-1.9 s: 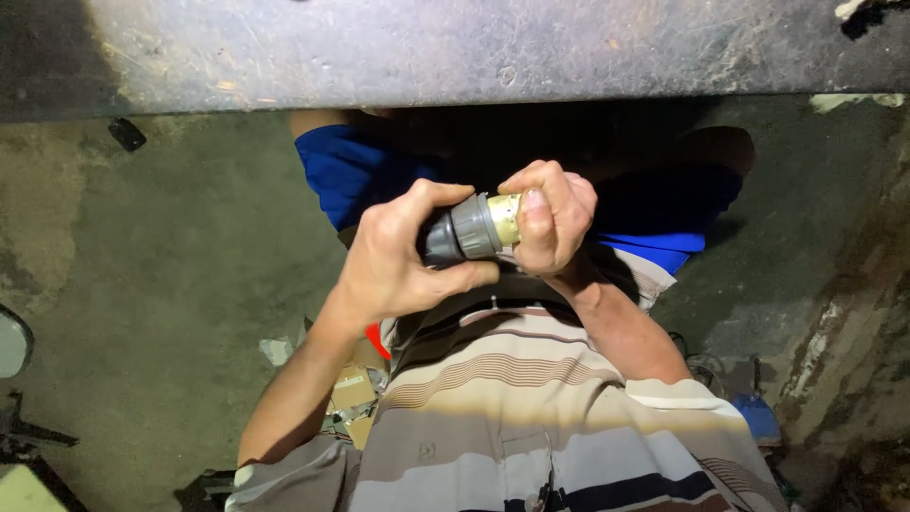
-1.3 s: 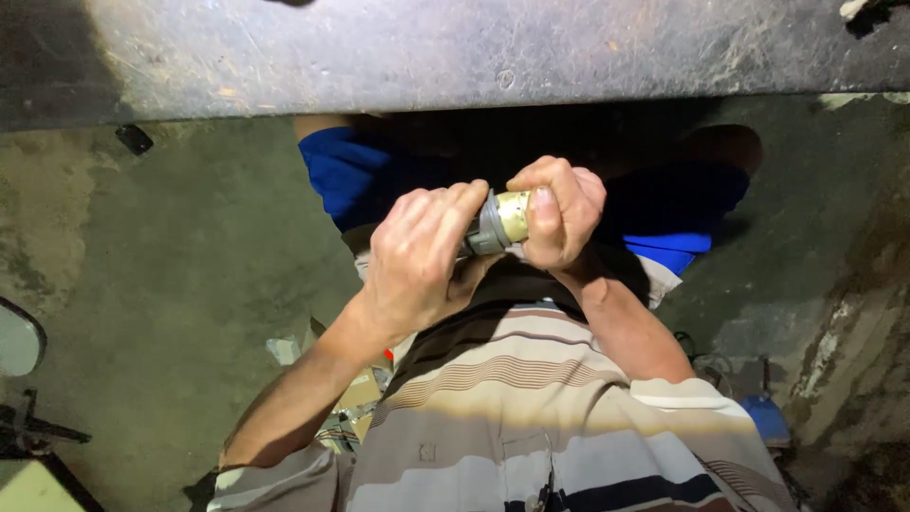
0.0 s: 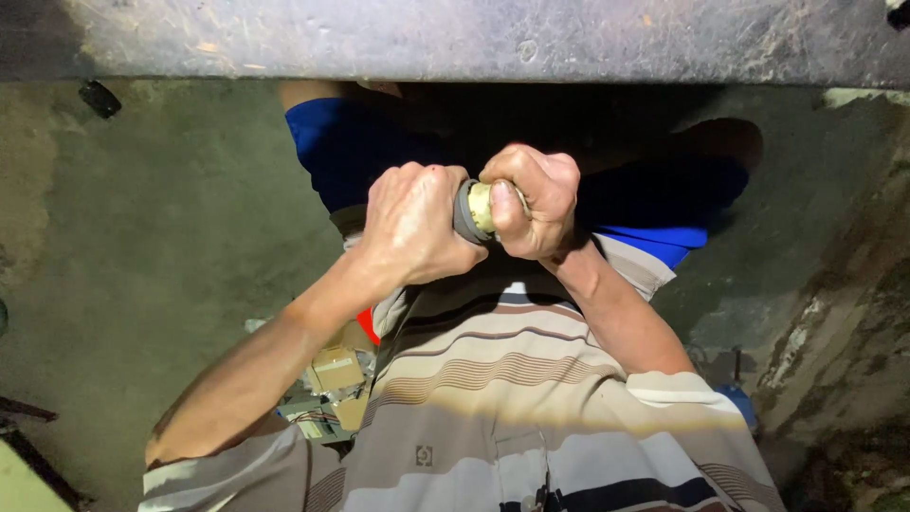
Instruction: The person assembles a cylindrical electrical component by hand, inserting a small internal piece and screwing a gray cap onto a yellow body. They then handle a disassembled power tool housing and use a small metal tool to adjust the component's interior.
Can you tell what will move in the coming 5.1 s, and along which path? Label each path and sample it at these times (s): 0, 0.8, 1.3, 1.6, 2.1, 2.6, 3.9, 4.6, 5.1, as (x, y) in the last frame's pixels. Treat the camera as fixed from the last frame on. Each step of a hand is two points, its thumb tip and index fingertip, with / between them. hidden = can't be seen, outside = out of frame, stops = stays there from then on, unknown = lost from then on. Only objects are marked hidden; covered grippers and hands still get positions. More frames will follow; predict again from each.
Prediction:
cylindrical component with gray cap and yellow body: (468, 210) (472, 200) (475, 196) (471, 209) (487, 190) (478, 190) (461, 218) (459, 221) (467, 215)
left hand: (474, 249)/(459, 216) (489, 245)/(458, 210) (471, 223)/(452, 180) (484, 258)/(470, 218) (472, 211)/(463, 186) (489, 226)/(463, 201) (470, 253)/(451, 188) (464, 238)/(450, 203) (469, 241)/(457, 206)
right hand: (499, 179)/(483, 185) (496, 146)/(499, 174) (506, 155)/(495, 182) (498, 174)/(479, 183) (516, 158)/(507, 163) (505, 155)/(495, 169) (504, 172)/(479, 178) (488, 183)/(475, 194) (499, 182)/(478, 187)

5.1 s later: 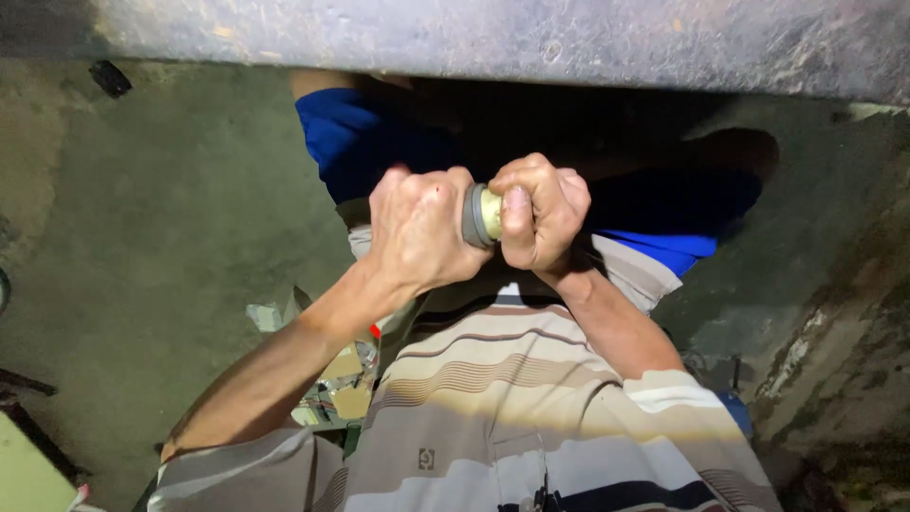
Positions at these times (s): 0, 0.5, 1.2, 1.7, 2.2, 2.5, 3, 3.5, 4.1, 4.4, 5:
cylindrical component with gray cap and yellow body: (476, 215) (478, 202) (476, 205) (474, 218) (491, 204) (474, 214) (495, 205) (492, 206) (484, 216) (477, 218) (488, 219)
left hand: (477, 241)/(466, 204) (463, 210)/(461, 186) (478, 244)/(470, 179) (472, 244)/(467, 210) (478, 217)/(478, 178) (489, 247)/(476, 212) (497, 232)/(486, 180) (499, 240)/(484, 172) (491, 244)/(483, 185) (496, 256)/(480, 203) (500, 255)/(481, 200)
right hand: (511, 183)/(490, 187) (492, 166)/(500, 177) (507, 155)/(511, 193) (490, 174)/(496, 208) (525, 154)/(524, 185) (502, 172)/(503, 205) (528, 150)/(519, 182) (529, 156)/(522, 189) (513, 171)/(511, 204) (507, 172)/(505, 205) (530, 166)/(519, 196)

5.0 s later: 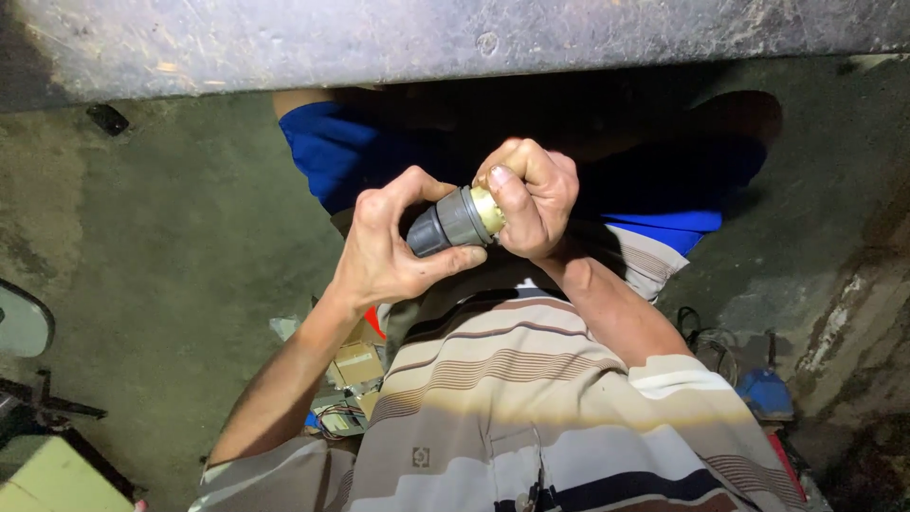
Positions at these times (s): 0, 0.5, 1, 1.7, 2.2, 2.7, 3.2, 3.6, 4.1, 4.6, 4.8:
cylindrical component with gray cap and yellow body: (459, 219) (470, 205) (463, 206) (460, 208) (458, 205) (431, 195) (431, 188) (439, 181) (423, 179) (451, 207) (453, 226)
left hand: (476, 254)/(453, 200) (486, 236)/(459, 177) (481, 243)/(456, 178) (460, 237)/(450, 193) (442, 230)/(442, 205) (410, 228)/(406, 186) (396, 225)/(380, 142) (418, 128)/(428, 139) (457, 226)/(416, 174) (471, 264)/(459, 237) (451, 270)/(423, 255)
right hand: (493, 162)/(489, 193) (507, 147)/(499, 175) (502, 149)/(498, 185) (483, 159)/(490, 199) (481, 154)/(489, 192) (456, 189)/(461, 166) (422, 221)/(443, 169) (422, 205)/(443, 214) (434, 178)/(432, 180) (475, 214)/(450, 131) (487, 245)/(448, 175)

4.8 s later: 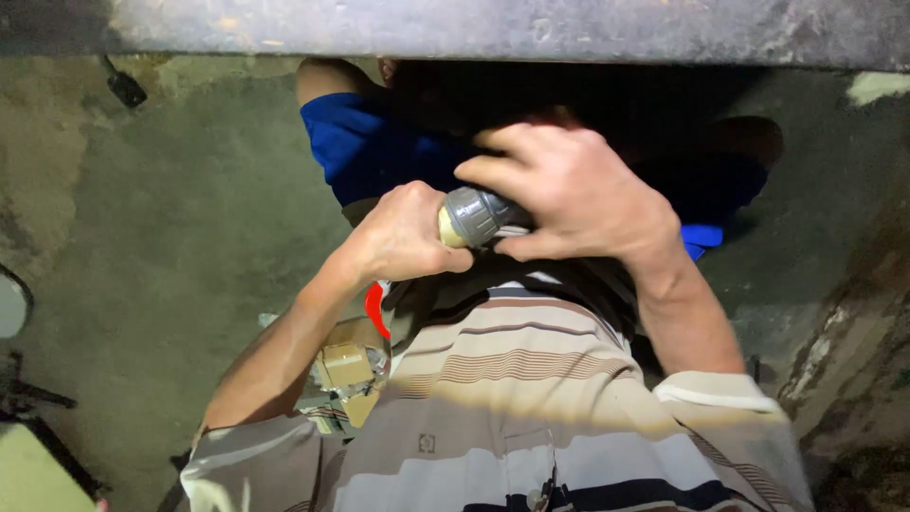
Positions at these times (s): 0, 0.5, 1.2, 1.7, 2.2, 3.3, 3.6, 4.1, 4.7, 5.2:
cylindrical component with gray cap and yellow body: (471, 216) (479, 208) (478, 188) (480, 186) (478, 190) (482, 193) (473, 198) (467, 196) (472, 198) (481, 199)
left hand: (464, 261)/(437, 244) (474, 244)/(461, 203) (478, 210)/(449, 198) (461, 200)/(455, 192) (451, 213)/(442, 197) (447, 206)/(453, 177) (454, 218)/(453, 192) (456, 219)/(449, 197) (468, 220)/(448, 209) (465, 217)/(451, 201)
right hand: (502, 237)/(472, 164) (499, 244)/(501, 199) (501, 194)/(504, 186) (498, 210)/(506, 196) (492, 216)/(475, 157) (484, 230)/(498, 199) (483, 177)/(482, 172) (486, 169)/(486, 179) (489, 175)/(491, 187) (474, 236)/(495, 194)

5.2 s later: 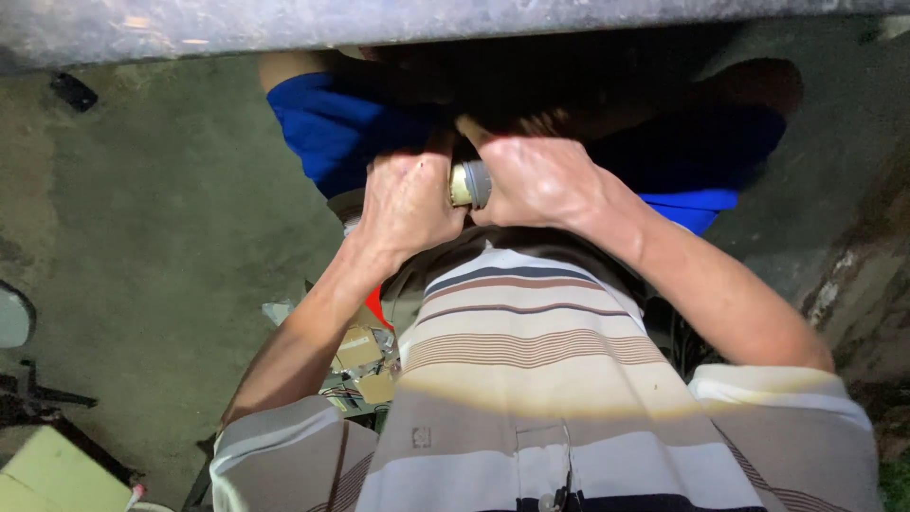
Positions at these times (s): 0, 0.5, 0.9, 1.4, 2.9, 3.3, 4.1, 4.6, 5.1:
cylindrical component with gray cap and yellow body: (473, 183) (480, 181) (472, 183) (480, 183) (491, 199) (500, 205) (490, 206) (469, 199) (471, 183)
left hand: (457, 204)/(441, 187) (457, 196)/(443, 144) (453, 208)/(433, 186) (466, 208)/(450, 169) (461, 233)/(450, 169) (461, 250)/(453, 180) (474, 242)/(456, 179) (483, 232)/(453, 205) (478, 208)/(444, 197)
right hand: (468, 226)/(489, 177) (511, 191)/(507, 171) (477, 206)/(503, 173) (516, 182)/(510, 184) (499, 237)/(491, 170) (509, 243)/(500, 182) (506, 224)/(496, 176) (481, 175)/(475, 167) (488, 173)/(494, 173)

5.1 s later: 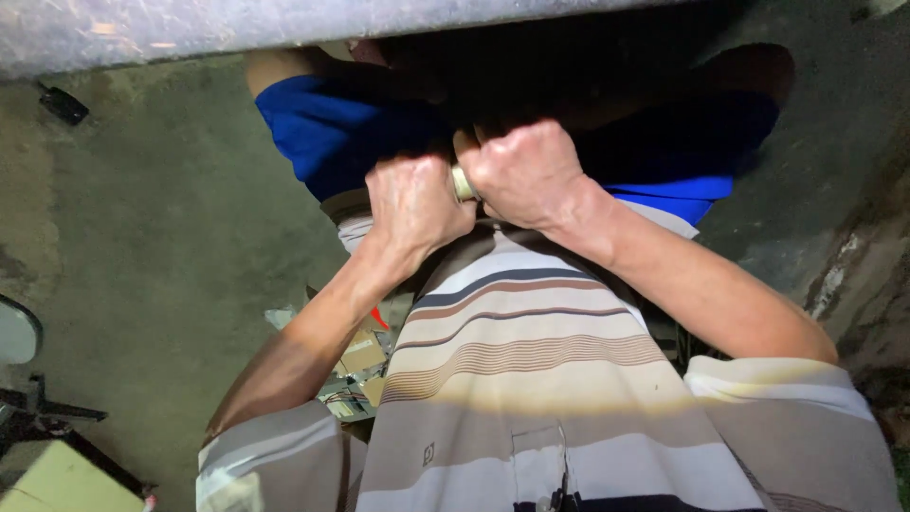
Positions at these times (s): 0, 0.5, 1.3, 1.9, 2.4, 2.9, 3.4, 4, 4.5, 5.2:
cylindrical component with gray cap and yellow body: (464, 182) (471, 183) (458, 192) (460, 189) (465, 177) (481, 177) (472, 175) (459, 170) (468, 178) (487, 185)
left hand: (472, 206)/(437, 197) (459, 206)/(433, 188) (461, 231)/(439, 219) (463, 245)/(460, 233) (454, 213)/(434, 193) (451, 196)/(450, 175) (451, 197)/(434, 186) (451, 190)/(430, 188) (449, 205)/(435, 186) (452, 209)/(451, 166)
right hand: (480, 171)/(485, 170) (487, 208)/(485, 167) (491, 211)/(458, 153) (486, 167)/(474, 133) (485, 153)/(495, 122) (499, 214)/(502, 172) (496, 199)/(500, 174) (479, 155)/(476, 145) (477, 226)/(479, 178) (496, 220)/(516, 189)

